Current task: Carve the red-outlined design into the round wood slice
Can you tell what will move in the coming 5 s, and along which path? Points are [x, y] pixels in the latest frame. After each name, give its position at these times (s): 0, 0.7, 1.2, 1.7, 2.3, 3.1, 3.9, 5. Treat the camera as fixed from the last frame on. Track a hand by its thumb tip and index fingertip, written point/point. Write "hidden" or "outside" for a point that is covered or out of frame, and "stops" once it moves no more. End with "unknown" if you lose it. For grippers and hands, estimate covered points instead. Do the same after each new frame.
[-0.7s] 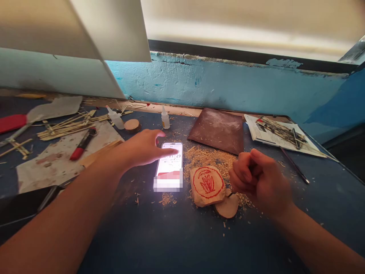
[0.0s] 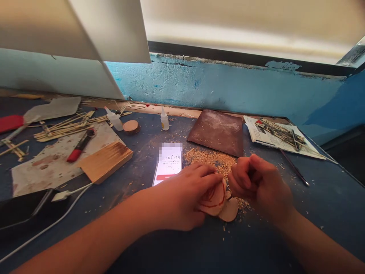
round wood slice with red design: [213, 196] [218, 194] [218, 190] [217, 190] [216, 191] [218, 190] [215, 189] [213, 182]
wooden-handled carving chisel: [232, 196] [232, 196] [236, 191] [232, 188] [236, 188] [235, 195] hidden hidden
left hand: [204, 215]/[224, 188] [209, 218]/[218, 202] [216, 210]/[227, 181] [223, 213]/[221, 184] [224, 216]/[220, 172] [221, 208]/[221, 182] [220, 204]/[222, 188] [220, 207]/[214, 181]
right hand: [247, 152]/[251, 188] [246, 154]/[251, 191] [275, 149]/[276, 191] [237, 141]/[254, 172] [260, 138]/[266, 170] [267, 145]/[271, 187] [252, 201]/[265, 225] [263, 161]/[257, 210]

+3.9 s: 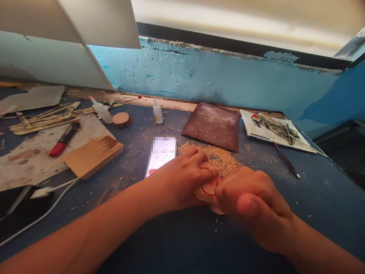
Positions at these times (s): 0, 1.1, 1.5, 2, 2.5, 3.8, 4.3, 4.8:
round wood slice with red design: [208, 183] [205, 176] [206, 177] [208, 177] [210, 184] hidden [205, 186] [207, 186]
wooden-handled carving chisel: hidden hidden hidden [227, 188] hidden hidden [232, 180] [239, 174]
left hand: [214, 198]/[216, 182] [213, 200]/[208, 175] [212, 199]/[208, 174] [210, 198]/[208, 175] [215, 206]/[209, 184] unknown
right hand: [244, 195]/[256, 218] [257, 153]/[249, 203] [270, 147]/[259, 199] [255, 150]/[263, 199] [242, 151]/[248, 193] [224, 138]/[237, 169] [252, 129]/[259, 160] [286, 119]/[273, 162]

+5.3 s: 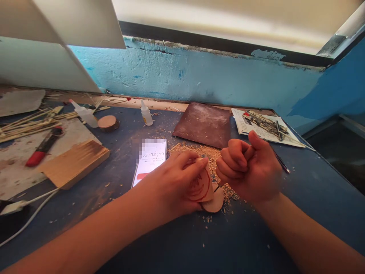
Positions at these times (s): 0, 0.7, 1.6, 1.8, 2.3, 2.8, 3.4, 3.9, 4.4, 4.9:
round wood slice with red design: [200, 186] [201, 185] [204, 184] [204, 189] [205, 188] [203, 192] [201, 191] [202, 185] [199, 177] [200, 177]
wooden-handled carving chisel: [221, 183] [217, 188] hidden hidden hidden hidden hidden hidden [223, 193] [218, 183]
left hand: [198, 202]/[210, 164] [194, 191]/[210, 162] [191, 188]/[212, 168] [192, 187]/[213, 169] [195, 185]/[213, 173] [195, 187]/[208, 179] [194, 190]/[208, 176] [192, 193]/[208, 168] [203, 210]/[197, 159] [200, 206]/[198, 156]
right hand: [250, 127]/[250, 168] [246, 138]/[259, 176] [236, 142]/[254, 185] [235, 143]/[255, 187] [230, 149]/[253, 187] [214, 157]/[233, 197] [215, 153]/[229, 184] [230, 156]/[241, 189] [239, 146]/[232, 163] [222, 147]/[217, 144]

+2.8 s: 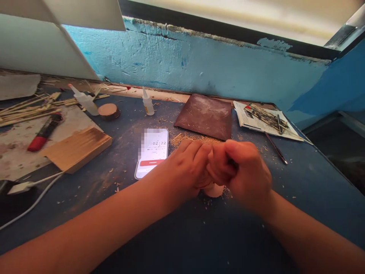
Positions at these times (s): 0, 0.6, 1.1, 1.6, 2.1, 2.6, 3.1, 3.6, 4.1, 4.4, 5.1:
round wood slice with red design: [204, 179] [201, 179] [203, 173] [199, 166] [201, 166] [198, 166] [197, 160] [200, 157] [198, 176] [199, 170] [198, 166]
wooden-handled carving chisel: hidden hidden hidden [225, 177] [219, 170] [222, 166] [224, 164] [235, 158] [245, 149] [233, 163] [224, 170]
left hand: [196, 175]/[209, 167] [195, 177]/[209, 165] [193, 180]/[209, 157] [203, 196]/[198, 149] [200, 192]/[199, 146] [200, 191]/[197, 145] [205, 186]/[203, 140] [205, 159]/[202, 144] [205, 168]/[209, 152] [209, 192]/[207, 154] [203, 184]/[209, 156]
right hand: [219, 141]/[235, 179] [219, 139]/[231, 169] [234, 141]/[242, 174] [242, 133]/[234, 150] [224, 136]/[219, 134] [224, 132]/[220, 134] [226, 129]/[224, 131] [243, 123]/[244, 121] [260, 114]/[261, 114] [239, 134]/[233, 130] [257, 134]/[238, 146]

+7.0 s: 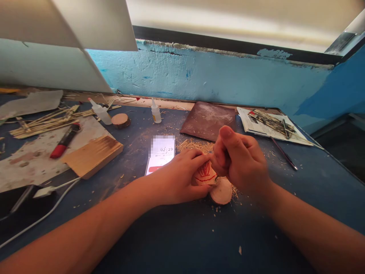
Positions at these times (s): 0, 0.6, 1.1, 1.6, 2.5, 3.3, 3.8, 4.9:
round wood slice with red design: [204, 173] [207, 166] [204, 157] [203, 158] [204, 160] [202, 159] [200, 160] hidden
wooden-handled carving chisel: hidden [221, 163] [223, 156] [223, 161] [229, 171] hidden hidden hidden
small plain notched wood disc: [221, 191] [221, 191] [222, 190] [246, 134] hidden [254, 174] [248, 177] hidden
left hand: [214, 189]/[214, 173] [225, 179]/[221, 174] [220, 179]/[225, 178] [219, 181]/[222, 180] [233, 182]/[230, 189] [235, 182]/[229, 190] [230, 183]/[226, 192] unknown
right hand: [224, 128]/[224, 168] [217, 135]/[215, 157] [226, 197]/[220, 194] [253, 150]/[239, 114] [236, 153]/[234, 152] [225, 163]/[224, 176] [217, 169]/[212, 172] [242, 159]/[235, 166]

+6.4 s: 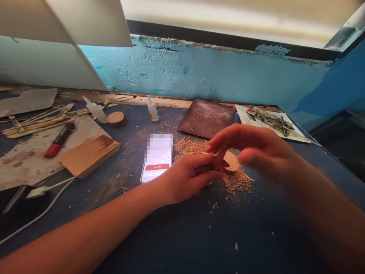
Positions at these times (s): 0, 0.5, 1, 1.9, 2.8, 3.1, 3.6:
round wood slice with red design: [198, 155] [201, 167] [198, 159] [199, 166] [198, 167] [197, 168] [204, 157]
wooden-handled carving chisel: [220, 158] [235, 137] [231, 146] [216, 175] hidden hidden [220, 165]
small plain notched wood disc: [230, 162] [230, 162] [222, 167] [212, 187] stops
left hand: [225, 177]/[227, 179] [206, 187]/[207, 153] [205, 179]/[203, 144] [204, 192]/[211, 164] [206, 192]/[211, 165] [205, 190]/[212, 162] [220, 181]/[217, 185]
right hand: [228, 152]/[213, 150] [230, 143]/[226, 144] [218, 181]/[217, 161] [257, 133]/[265, 180] [232, 160]/[241, 192] [226, 159]/[229, 192] [214, 140]/[213, 161]

